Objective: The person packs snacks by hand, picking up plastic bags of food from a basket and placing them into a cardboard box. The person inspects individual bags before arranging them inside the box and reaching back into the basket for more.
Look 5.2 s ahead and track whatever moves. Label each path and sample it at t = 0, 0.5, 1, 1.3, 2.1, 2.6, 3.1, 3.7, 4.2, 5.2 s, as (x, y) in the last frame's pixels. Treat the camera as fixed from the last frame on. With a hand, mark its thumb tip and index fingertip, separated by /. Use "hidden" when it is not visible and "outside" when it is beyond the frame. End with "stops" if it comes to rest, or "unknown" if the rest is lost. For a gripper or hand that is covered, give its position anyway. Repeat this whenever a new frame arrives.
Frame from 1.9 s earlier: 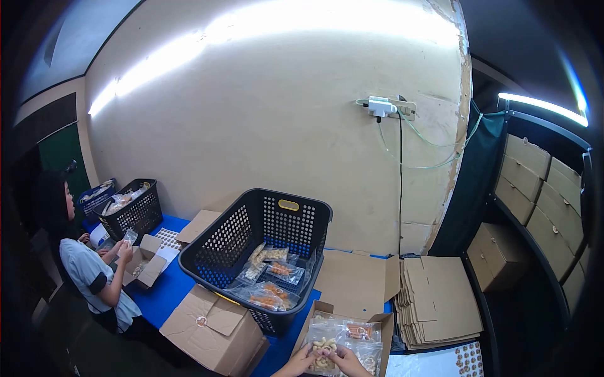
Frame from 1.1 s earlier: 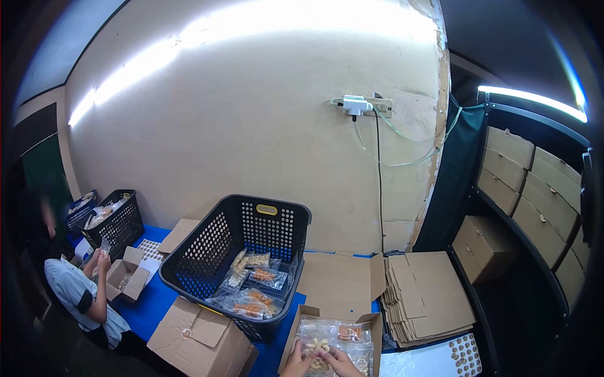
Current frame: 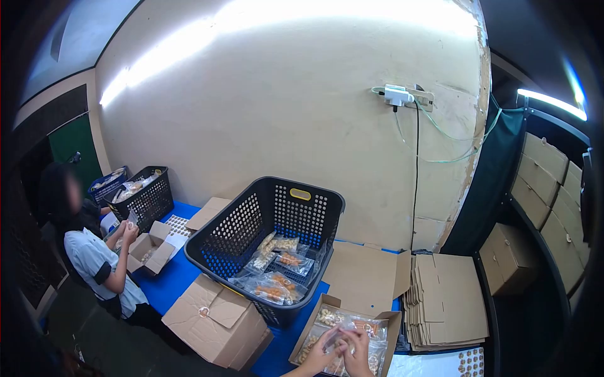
clear bag of yellow curled snacks: (337, 345) (351, 347) (342, 351) (339, 353) (349, 342) (357, 341) (342, 353) (348, 349) (346, 351) (336, 344)
left hand: (342, 346)/(338, 329) (323, 335)/(323, 321) (340, 346)/(345, 342) (331, 352)/(341, 346) (345, 351)/(343, 335) (330, 338)/(331, 321) (338, 344)/(340, 336) (345, 352)/(345, 339) (327, 337)/(322, 330) (337, 350)/(333, 335)
right hand: (344, 341)/(345, 331) (369, 332)/(363, 326) (345, 342)/(349, 334) (348, 350)/(340, 347) (348, 343)/(351, 330) (368, 332)/(363, 329) (354, 338)/(354, 339) (359, 338)/(357, 332) (356, 340)/(349, 335) (339, 337)/(341, 327)

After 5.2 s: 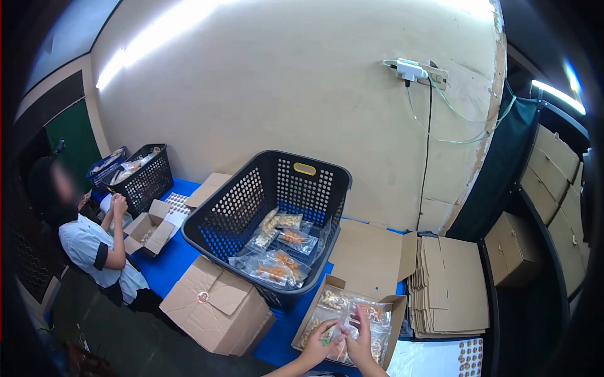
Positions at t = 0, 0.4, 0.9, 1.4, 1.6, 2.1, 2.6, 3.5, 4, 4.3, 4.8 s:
clear bag of yellow curled snacks: (342, 332) (342, 334) (346, 335) (355, 340) (356, 338) (354, 340) (348, 332) (367, 303) (342, 304) (340, 302) (348, 311)
left hand: (343, 338)/(339, 321) (335, 331)/(341, 324) (345, 340)/(347, 331) (339, 324)/(341, 315) (354, 339)/(355, 318) (345, 327)/(348, 324) (347, 333)/(348, 320) (323, 314)/(321, 298) (285, 304)/(289, 297) (281, 294)/(289, 287) (334, 320)/(329, 301)
right hand: (345, 325)/(347, 313) (361, 323)/(351, 324) (357, 330)/(356, 322) (369, 329)/(360, 327) (363, 332)/(362, 318) (361, 325)/(356, 323) (357, 325)/(364, 313) (389, 306)/(388, 304) (356, 313)/(363, 295) (355, 317)/(348, 306) (366, 312)/(358, 306)

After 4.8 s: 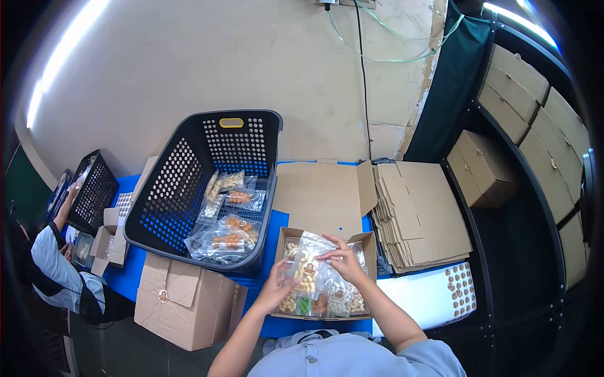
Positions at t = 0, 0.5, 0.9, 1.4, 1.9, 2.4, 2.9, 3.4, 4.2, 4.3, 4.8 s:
clear bag of yellow curled snacks: (309, 268) (333, 254) (333, 257) stops
clear bag of orange snacks: (227, 240) (227, 240) (227, 240) (227, 240) (231, 236) (230, 211) (211, 219) (229, 256) (216, 245) stops
clear bag of cashew-shaped snacks: hidden hidden hidden hidden hidden (253, 225) (246, 228) (248, 228) (242, 221) (241, 220) (229, 200)
left hand: (298, 280)/(287, 260) (313, 260)/(303, 238) (358, 199)/(377, 177) (212, 161)/(213, 159) (222, 226)/(226, 212) (221, 219)/(222, 212) (204, 228)/(208, 234) (252, 251)/(250, 249) (248, 247)/(253, 236) (245, 238)/(251, 234) (231, 211)/(234, 200)
right hand: (331, 262)/(319, 258) (353, 256)/(359, 238) (334, 276)/(339, 255) (257, 173)/(252, 158) (250, 190)/(246, 183) (248, 193)/(246, 182) (248, 198)/(248, 186) stops

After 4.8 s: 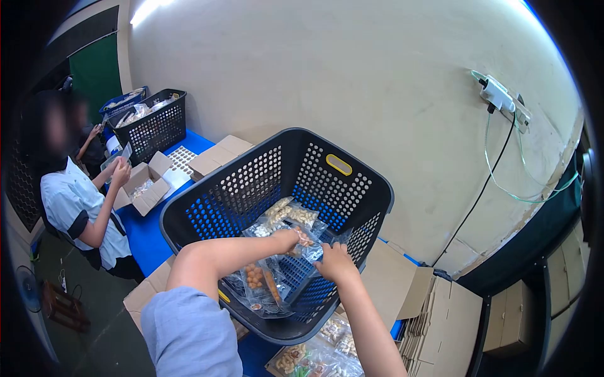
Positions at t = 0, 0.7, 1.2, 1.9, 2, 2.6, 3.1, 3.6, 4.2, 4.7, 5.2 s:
clear bag of white stick snacks: (261, 229) (261, 229) (261, 229) (273, 224) (283, 228) (418, 297) (383, 362) outside outside outside outside
clear bag of cashew-shaped snacks: (294, 243) (265, 258) (269, 258) (288, 261) stops
left hand: (289, 253)/(297, 242) (274, 262)/(275, 253) (275, 251)/(267, 249) (269, 220)/(267, 216) (274, 217)/(279, 214) (464, 270)/(455, 222) (377, 372)/(379, 363) outside/(335, 376) (322, 376)/(329, 366) outside outside/(348, 373)
right hand: (316, 265)/(326, 247) (316, 264)/(325, 247) (314, 263)/(323, 247) (313, 259)/(324, 233) (314, 252)/(329, 217) (422, 320)/(420, 300) outside/(384, 365) outside outside/(344, 374) outside/(356, 370) outside/(352, 375)

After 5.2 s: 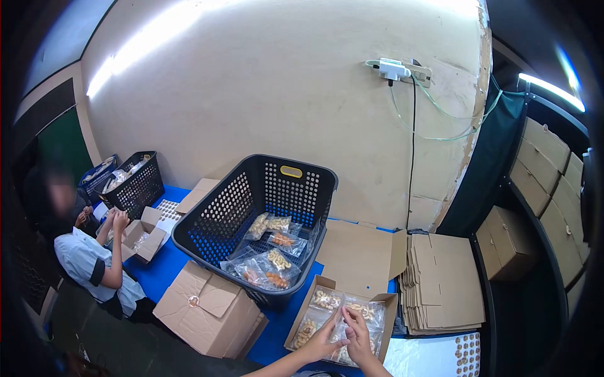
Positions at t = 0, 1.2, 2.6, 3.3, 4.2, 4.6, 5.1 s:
clear bag of white stick snacks: (342, 335) (341, 335) (342, 320) (333, 337) (337, 337) (342, 332) (342, 336)
left hand: (347, 336)/(343, 311) (337, 326)/(340, 318) (336, 324)/(338, 316) (328, 322)/(330, 322) (329, 327)/(337, 323) (347, 335)/(344, 315) (338, 331)/(343, 328)
right hand: (345, 325)/(345, 310) (348, 318)/(352, 312) (347, 325)/(353, 308) (349, 324)/(339, 322) (348, 325)/(346, 320) (343, 327)/(357, 306) (352, 329)/(350, 326)

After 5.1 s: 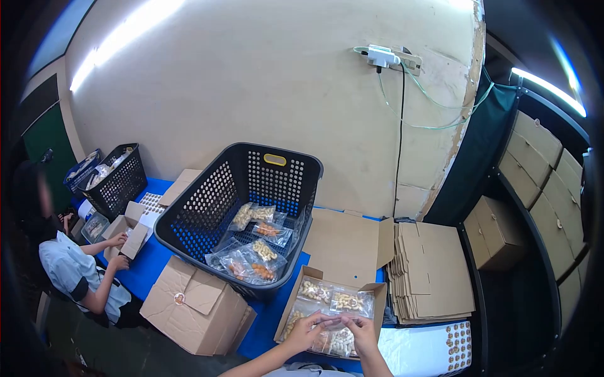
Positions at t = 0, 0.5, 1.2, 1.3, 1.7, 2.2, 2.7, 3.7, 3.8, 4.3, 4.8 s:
clear bag of white stick snacks: (332, 329) (330, 320) (327, 331) (325, 331) (328, 324) (328, 328) (325, 327) (333, 322) (333, 325) (337, 287) (324, 290)
left hand: (329, 324)/(333, 321) (327, 320)/(325, 305) (321, 319)/(320, 312) (319, 317)/(318, 311) (335, 329)/(328, 304) (315, 317)/(315, 305) (326, 329)/(329, 318) (329, 324)/(328, 314) (335, 333)/(335, 317) (313, 298)/(305, 279) (283, 310)/(284, 296)
right hand: (342, 321)/(340, 319) (332, 327)/(337, 310) (339, 318)/(332, 316) (339, 318)/(330, 314) (331, 318)/(333, 301) (344, 309)/(333, 303) (321, 325)/(331, 310) (337, 322)/(338, 309) (343, 318)/(344, 310) (353, 297)/(354, 294) (330, 305)/(341, 280)

